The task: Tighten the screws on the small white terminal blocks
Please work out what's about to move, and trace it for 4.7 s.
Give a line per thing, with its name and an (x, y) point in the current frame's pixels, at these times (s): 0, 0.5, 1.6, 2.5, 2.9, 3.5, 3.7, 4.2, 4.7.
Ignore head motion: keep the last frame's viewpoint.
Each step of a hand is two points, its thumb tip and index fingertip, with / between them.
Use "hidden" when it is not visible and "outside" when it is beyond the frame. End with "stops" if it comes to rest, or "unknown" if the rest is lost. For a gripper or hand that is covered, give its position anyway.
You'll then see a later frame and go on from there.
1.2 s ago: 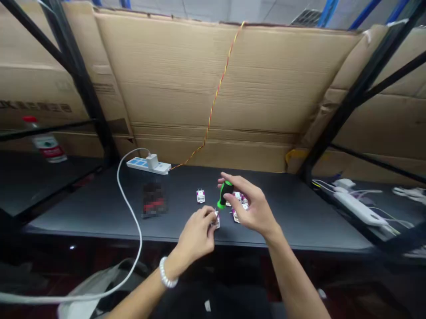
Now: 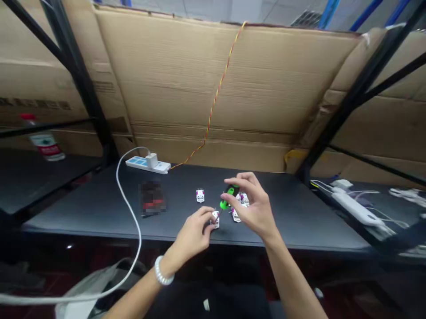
green and black screwdriver: (226, 200) (223, 199) (208, 199) (217, 199) (226, 197) (229, 199) (231, 201) (228, 200) (224, 198)
right hand: (226, 195)/(223, 181) (229, 194)/(220, 177) (211, 190)/(196, 178) (218, 193)/(212, 179) (224, 190)/(230, 180) (232, 193)/(233, 181) (233, 195)/(235, 183) (230, 196)/(230, 178) (230, 193)/(224, 175)

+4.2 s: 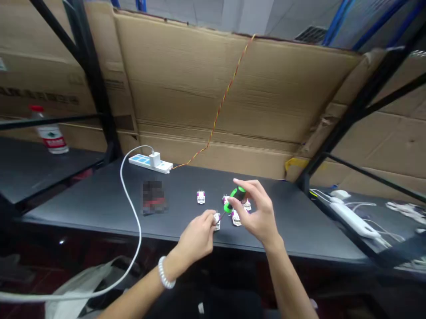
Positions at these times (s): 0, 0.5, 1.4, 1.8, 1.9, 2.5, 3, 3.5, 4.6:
green and black screwdriver: (231, 203) (227, 201) (229, 199) (229, 199) (229, 200) (227, 199) (220, 201) stops
right hand: (232, 199)/(233, 181) (232, 196)/(228, 178) (236, 193)/(231, 177) (236, 193)/(232, 179) (233, 195)/(232, 181) (230, 192)/(229, 180) (220, 193)/(218, 183) (222, 193)/(218, 182) (216, 192)/(211, 181)

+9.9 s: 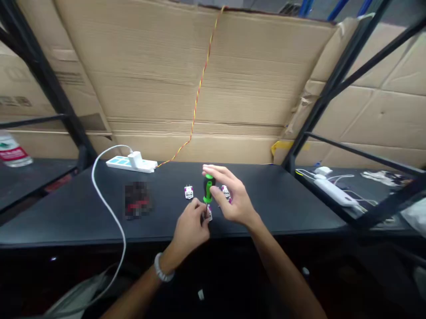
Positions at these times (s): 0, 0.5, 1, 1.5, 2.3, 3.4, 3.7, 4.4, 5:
green and black screwdriver: (208, 195) (208, 195) (208, 197) (210, 196) (210, 195) (260, 195) (265, 195) (266, 195) (261, 195)
left hand: (204, 218)/(208, 219) (203, 219)/(208, 220) (203, 218)/(208, 220) (203, 218)/(208, 220) (204, 218)/(209, 218) (213, 207)/(216, 211) (218, 204)/(218, 208) (212, 198)/(216, 201) (203, 206)/(206, 212)
right hand: (210, 189)/(202, 172) (211, 186)/(200, 172) (203, 190)/(198, 176) (208, 187)/(200, 171) (207, 190)/(202, 172) (267, 187)/(270, 176) (272, 188)/(275, 177) (272, 189)/(275, 178) (266, 189)/(268, 177)

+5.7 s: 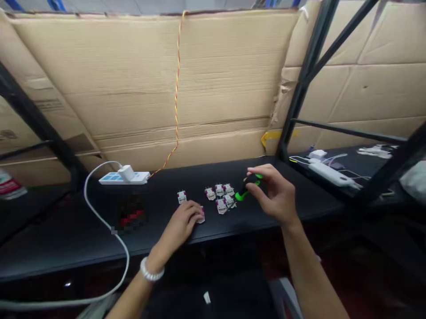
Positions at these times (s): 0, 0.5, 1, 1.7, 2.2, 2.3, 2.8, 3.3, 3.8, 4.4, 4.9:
green and black screwdriver: (244, 192) (241, 193) (237, 196) (218, 200) (217, 199) (216, 200) (217, 199) (217, 200) (218, 199) (217, 200) (214, 199)
right hand: (248, 184)/(247, 172) (246, 186)/(245, 174) (242, 187)/(242, 175) (223, 193)/(221, 177) (222, 194)/(220, 178) (222, 194)/(220, 177) (222, 193)/(221, 176) (223, 193)/(223, 174) (223, 194)/(224, 174) (221, 194)/(219, 174) (220, 192)/(219, 171)

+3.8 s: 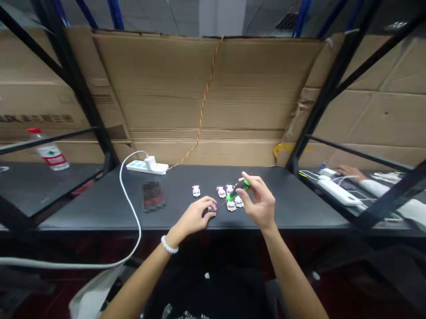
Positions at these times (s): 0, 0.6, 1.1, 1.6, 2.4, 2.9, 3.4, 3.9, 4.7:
green and black screwdriver: (233, 193) (232, 194) (230, 192) (230, 192) (219, 190) (220, 190) (220, 190) (215, 190) (215, 191)
right hand: (238, 190)/(241, 173) (236, 190)/(237, 172) (235, 188)/(238, 170) (234, 188)/(236, 170) (216, 184)/(214, 169) (219, 183)/(214, 171) (214, 187)/(213, 171) (212, 187)/(208, 170) (215, 184)/(207, 170)

